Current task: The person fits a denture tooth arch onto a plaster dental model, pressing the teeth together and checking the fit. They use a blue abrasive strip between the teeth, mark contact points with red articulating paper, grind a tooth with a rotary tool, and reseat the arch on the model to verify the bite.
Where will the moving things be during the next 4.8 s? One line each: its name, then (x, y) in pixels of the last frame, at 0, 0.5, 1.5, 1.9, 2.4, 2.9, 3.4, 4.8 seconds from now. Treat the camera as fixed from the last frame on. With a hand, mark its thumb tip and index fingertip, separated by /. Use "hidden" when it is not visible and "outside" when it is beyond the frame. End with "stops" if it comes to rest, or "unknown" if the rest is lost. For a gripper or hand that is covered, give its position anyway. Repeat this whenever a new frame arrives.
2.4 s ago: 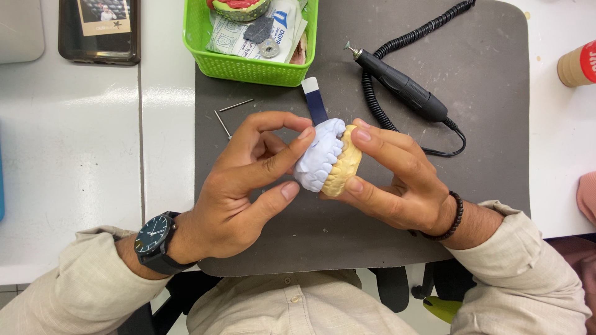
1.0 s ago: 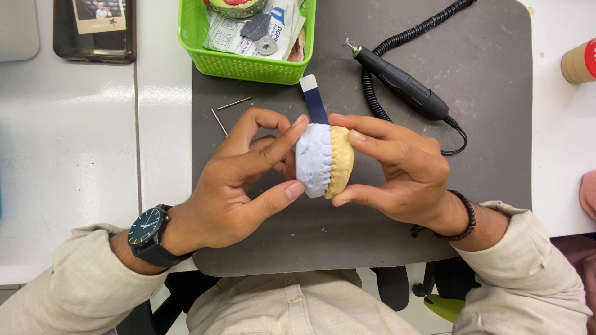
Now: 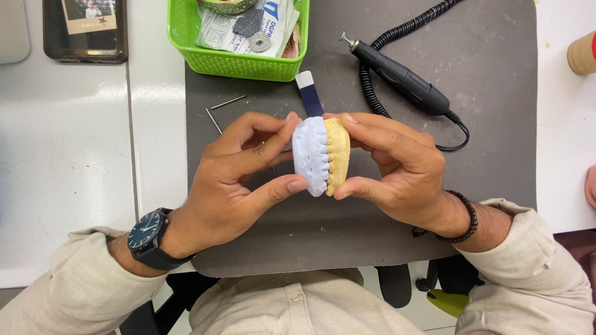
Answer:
pale blue plaster dental model: (310, 155) (309, 155) (300, 156) (318, 159) (300, 164) (306, 178) (307, 182) (290, 158)
yellow dental tooth arch: (337, 155) (336, 155) (314, 179) (318, 187) (297, 181) (277, 194) (273, 201) (299, 184)
blue and red articulating paper strip: (311, 100) (311, 100) (311, 100) (311, 100) (311, 100) (311, 100) (311, 100) (318, 126)
left hand: (303, 190)/(303, 123) (302, 193)/(303, 128) (304, 197)/(287, 139) (307, 202)/(297, 144) (306, 182)/(290, 146) (302, 187)/(300, 165) (302, 190)/(301, 171) (294, 203)/(310, 164)
right hand: (341, 197)/(344, 121) (336, 196)/(340, 124) (318, 184)/(294, 196) (324, 191)/(348, 135) (319, 186)/(324, 163) (324, 206)/(323, 192) (326, 208)/(324, 198) (316, 100)/(312, 64)

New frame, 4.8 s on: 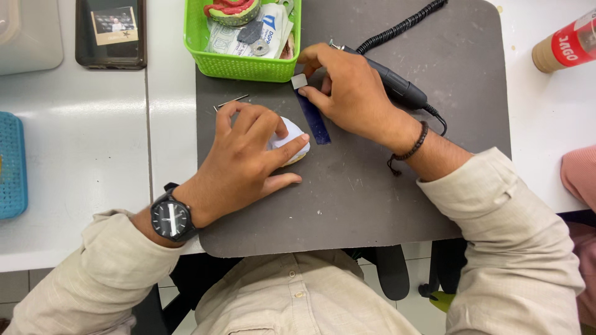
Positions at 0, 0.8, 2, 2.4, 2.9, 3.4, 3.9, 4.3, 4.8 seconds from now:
pale blue plaster dental model: (289, 138) (279, 155) (252, 119) (270, 113) (280, 130) (279, 155) (280, 159) (278, 163) (274, 163)
yellow dental tooth arch: (297, 159) hidden (273, 168) (273, 168) (273, 168) hidden hidden hidden hidden
blue and red articulating paper strip: (312, 112) (355, 101) (333, 199) (327, 161) (315, 173) stops
left hand: (294, 180)/(306, 141) (281, 177)/(290, 137) (242, 118)/(266, 108) (267, 131)/(274, 83) (278, 159)/(289, 112) (277, 184)/(293, 147) (278, 188)/(293, 153) (275, 192)/(291, 156) (273, 192)/(287, 155)
right hand: (310, 92)/(305, 60) (387, 88)/(384, 80) (363, 188)/(351, 187) (350, 168)/(340, 166) (342, 181)/(334, 174) stops

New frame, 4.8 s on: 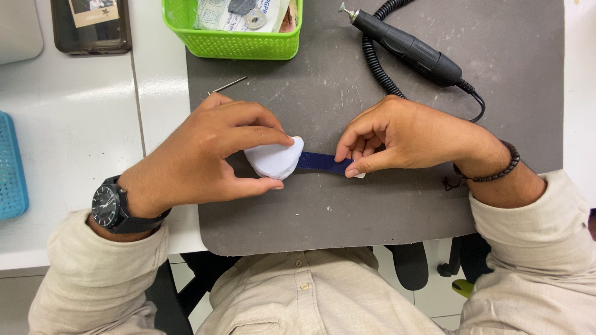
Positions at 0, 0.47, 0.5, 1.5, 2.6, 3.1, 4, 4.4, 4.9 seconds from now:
pale blue plaster dental model: (275, 157) (273, 155) (273, 155) (274, 155) (285, 130) (271, 126) (297, 125) (294, 124) (291, 123)
yellow dental tooth arch: hidden hidden hidden hidden (287, 153) (290, 145) (318, 142) (321, 131) (317, 126)
blue and red articulating paper strip: (324, 163) (324, 166) (324, 166) (321, 171) (328, 158) (275, 81) (348, 32) (326, 24) (314, 26)
left hand: (274, 190)/(289, 148) (273, 186)/(285, 142) (273, 186)/(284, 142) (272, 184)/(287, 150) (270, 167)/(286, 115) (296, 161)/(265, 99) (276, 150)/(288, 107) (284, 153)/(291, 100) (285, 150)/(287, 92)
right hand: (352, 176)/(342, 163) (352, 176)/(341, 169) (352, 176)/(341, 169) (343, 156)/(339, 144) (343, 130)/(340, 113) (313, 162)/(311, 169) (318, 168)/(321, 157) (314, 177)/(333, 119) (313, 171)/(328, 114)

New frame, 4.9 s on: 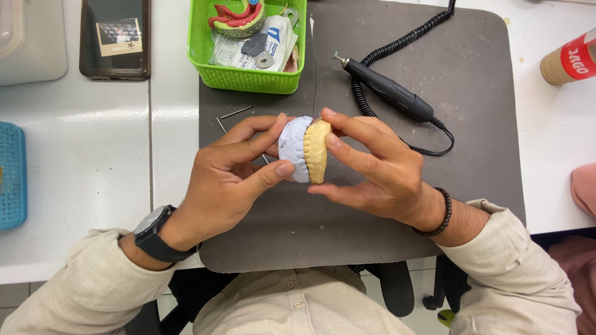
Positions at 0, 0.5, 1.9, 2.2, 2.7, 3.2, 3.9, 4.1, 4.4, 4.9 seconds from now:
pale blue plaster dental model: (294, 148) (311, 177) (299, 155) (302, 158) (300, 159) (301, 162) (300, 158) (297, 152) (257, 125) (262, 127)
yellow dental tooth arch: (317, 151) (331, 193) (320, 166) (323, 168) (321, 169) (320, 176) (319, 169) (317, 164) (343, 115) (358, 109)
blue and red articulating paper strip: (315, 73) (350, 174) (331, 81) (338, 87) (327, 83) (334, 88) (325, 84) (329, 75) (292, 106) (294, 126)
left hand: (288, 171)/(291, 122) (289, 211)/(301, 170) (289, 183)/(295, 132) (292, 185)/(297, 133) (291, 188)/(296, 136) (291, 187)/(298, 137) (290, 184)/(298, 133) (287, 169)/(296, 125) (237, 107)/(267, 114) (254, 114)/(262, 104)
right hand: (310, 190)/(327, 140) (331, 201)/(334, 205) (322, 191)/(322, 180) (319, 193)/(320, 180) (321, 194)/(318, 182) (320, 199)/(319, 181) (319, 194)/(316, 177) (316, 188)/(320, 159) (366, 137)/(333, 93) (386, 99)/(335, 94)

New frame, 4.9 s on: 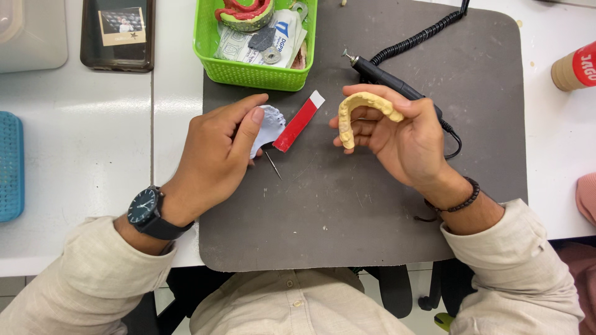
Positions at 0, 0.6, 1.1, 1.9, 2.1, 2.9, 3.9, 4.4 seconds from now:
pale blue plaster dental model: (266, 127) (250, 119) stops
yellow dental tooth arch: (365, 112) (333, 134) (333, 134) (333, 134) (333, 134) (333, 134) (333, 134) (319, 158)
small ivory artificial tooth: hidden hidden hidden hidden (335, 114) (315, 185) (296, 161) (291, 150)
left hand: (259, 114)/(267, 102) (256, 111)/(238, 87) (233, 90)/(227, 77) (227, 86)/(224, 73) (242, 107)/(236, 80) (303, 192)/(309, 173) (291, 170)/(297, 151) (287, 158)/(289, 140)
right hand: (394, 102)/(342, 95) (363, 46)/(365, 40) outside (335, 22)/(340, 19) (342, 110)/(341, 110) (327, 177)/(324, 186) (340, 131)/(342, 119) (323, 173)/(326, 130)

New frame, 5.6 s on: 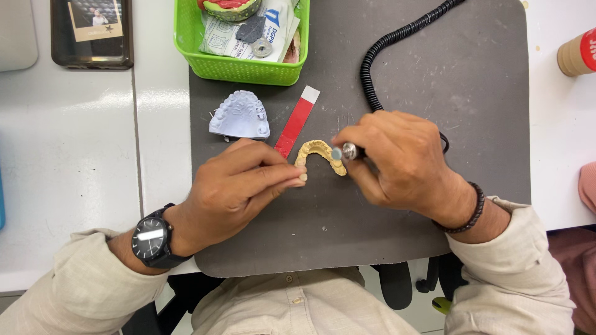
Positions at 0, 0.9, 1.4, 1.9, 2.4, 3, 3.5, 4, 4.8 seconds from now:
black rotary handpiece: (374, 154) (389, 159) (388, 159) (393, 160) (393, 160) (390, 160) stops
small ivory artificial tooth: (304, 177) (311, 190) stops
left hand: (297, 187)/(301, 168) (301, 202)/(309, 182) stops
right hand: (343, 155)/(347, 140) (303, 197)/(361, 179) (301, 195)/(358, 178) (304, 191)/(362, 179) (303, 193)/(358, 174) (303, 197)/(361, 181) stops

